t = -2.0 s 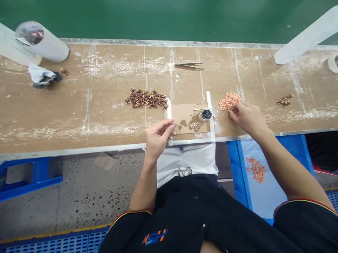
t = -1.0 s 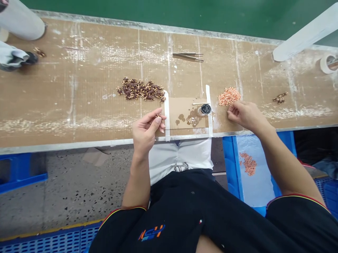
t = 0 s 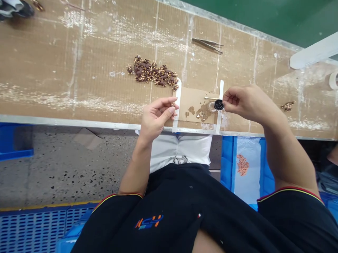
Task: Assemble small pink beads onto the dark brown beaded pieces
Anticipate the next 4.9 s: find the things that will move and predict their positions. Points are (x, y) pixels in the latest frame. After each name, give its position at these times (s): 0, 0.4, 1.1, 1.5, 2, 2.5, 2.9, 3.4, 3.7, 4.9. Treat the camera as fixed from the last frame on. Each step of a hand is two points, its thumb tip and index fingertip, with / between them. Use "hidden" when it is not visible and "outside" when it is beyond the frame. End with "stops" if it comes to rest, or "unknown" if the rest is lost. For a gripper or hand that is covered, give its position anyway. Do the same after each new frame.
dark brown beaded piece: (174, 105) (174, 106) (175, 106) (179, 116) (195, 130) stops
small pink bead: (223, 103) (221, 103) (221, 103) (213, 118) (198, 131) hidden hidden hidden hidden hidden
left hand: (179, 109)/(176, 100) (180, 109)/(178, 102) (181, 110)/(177, 102) (185, 119)/(182, 113) (198, 135)/(198, 125) (200, 138)/(200, 128) (197, 135)/(200, 126) (199, 138)/(197, 127) (196, 135)/(197, 126) (196, 133)/(191, 129)
right hand: (228, 105)/(227, 107) (226, 106)/(226, 108) (228, 106)/(228, 108) (215, 117)/(217, 122) (199, 132)/(201, 140) (198, 132)/(199, 139) (196, 132)/(198, 138) (192, 131)/(195, 137) (197, 135)/(190, 136) (198, 131)/(198, 136)

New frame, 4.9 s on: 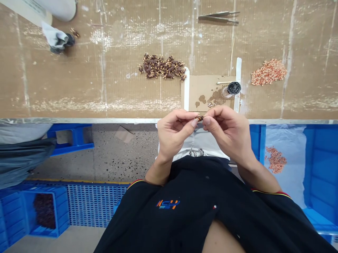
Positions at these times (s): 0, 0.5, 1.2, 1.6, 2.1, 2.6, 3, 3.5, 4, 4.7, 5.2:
dark brown beaded piece: (200, 119) (200, 117) (216, 110) outside hidden hidden hidden hidden hidden hidden hidden
dark brown beaded piece: hidden hidden hidden hidden (149, 81) (163, 101) (164, 101) (173, 101) (194, 100) (180, 93) (181, 93)
small pink bead: hidden hidden hidden hidden hidden hidden hidden hidden (268, 88) (239, 84) (239, 85)
left hand: (200, 120)/(197, 117) (201, 120)/(197, 116) (191, 106)/(189, 99) (152, 86)/(151, 70) (150, 86)/(148, 79) (164, 104)/(163, 97) (163, 101)/(164, 95) (168, 103)/(175, 100) (195, 102)/(196, 91) (181, 90)/(184, 86) (181, 92)/(183, 85)
right hand: (199, 118)/(205, 124) (199, 118)/(206, 123) (219, 105)/(219, 118) (337, 86)/outside (269, 88)/(268, 90) (269, 83)/(272, 90) (268, 93)/(273, 93) (269, 98)/(275, 96) (267, 95)/(274, 94) (243, 87)/(244, 89) (244, 87)/(245, 89)

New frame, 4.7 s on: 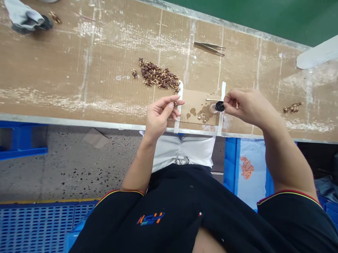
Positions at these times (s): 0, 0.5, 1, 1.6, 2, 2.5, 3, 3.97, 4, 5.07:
dark brown beaded piece: (175, 105) (176, 105) (176, 106) (184, 116) (189, 129) (192, 133) (192, 134) (192, 131) (192, 131) (230, 111)
small pink bead: (223, 104) (223, 105) (223, 104) (213, 118) (192, 129) hidden hidden hidden hidden hidden
left hand: (176, 103)/(179, 99) (177, 105)/(178, 98) (178, 107)/(179, 101) (187, 119)/(186, 113) (191, 133)/(189, 125) (195, 137)/(193, 129) (197, 141)/(194, 133) (193, 134)/(189, 132) (193, 134)/(188, 132) (152, 94)/(152, 90)
right hand: (227, 106)/(227, 108) (228, 107)/(228, 108) (228, 107)/(228, 109) (213, 118)/(217, 123) (192, 129)/(195, 137) (195, 132)/(198, 140) (192, 134)/(196, 140) (190, 137)/(196, 131) (189, 138)/(196, 131) (233, 113)/(237, 117)

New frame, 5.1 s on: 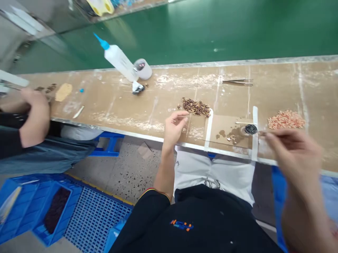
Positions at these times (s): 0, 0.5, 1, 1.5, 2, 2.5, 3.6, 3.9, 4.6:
dark brown beaded piece: hidden hidden hidden (200, 126) (203, 128) (202, 126) (206, 123) stops
left hand: (189, 118)/(189, 116) (180, 110)/(183, 110) (185, 125)/(186, 127) (202, 125)/(199, 120) (205, 127)/(202, 125) (203, 125)/(199, 123) (207, 124)/(205, 116) (208, 126)/(206, 119) (209, 127)/(209, 120)

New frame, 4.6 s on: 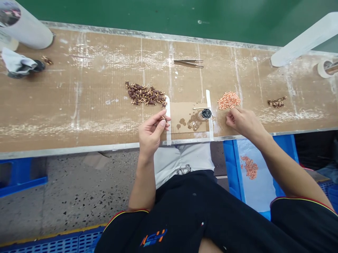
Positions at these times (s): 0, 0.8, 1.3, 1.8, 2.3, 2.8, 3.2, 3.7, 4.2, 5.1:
dark brown beaded piece: (164, 118) (165, 118) (167, 120) (167, 120) (167, 121) (169, 124) (179, 141) (187, 148) (184, 149) (186, 147)
small pink bead: hidden hidden (209, 109) (209, 110) (209, 111) (207, 117) (185, 143) hidden hidden hidden
left hand: (166, 120)/(165, 111) (167, 122)/(166, 113) (169, 121)/(167, 115) (169, 122)/(169, 116) (169, 123)/(169, 116) (171, 126)/(170, 119) (182, 146)/(178, 134) (189, 154)/(188, 144) (189, 155)/(188, 146) (189, 152)/(188, 143)
right hand: (228, 117)/(229, 121) (231, 118)/(233, 119) (213, 111)/(215, 113) (213, 112)/(214, 114) (214, 112)/(214, 114) (209, 119)/(212, 122) (186, 143)/(189, 150) (190, 146)/(192, 155) (187, 149)/(192, 156) (181, 156)/(191, 149)

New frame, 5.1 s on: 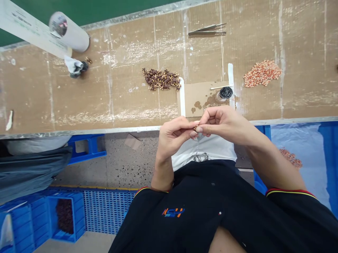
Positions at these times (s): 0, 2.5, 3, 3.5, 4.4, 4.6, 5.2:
right hand: (188, 136)/(202, 131) (329, 86)/(334, 86) outside (258, 91)/(262, 93) (258, 93)/(260, 93) (257, 94)/(260, 94) (257, 99)/(262, 100)

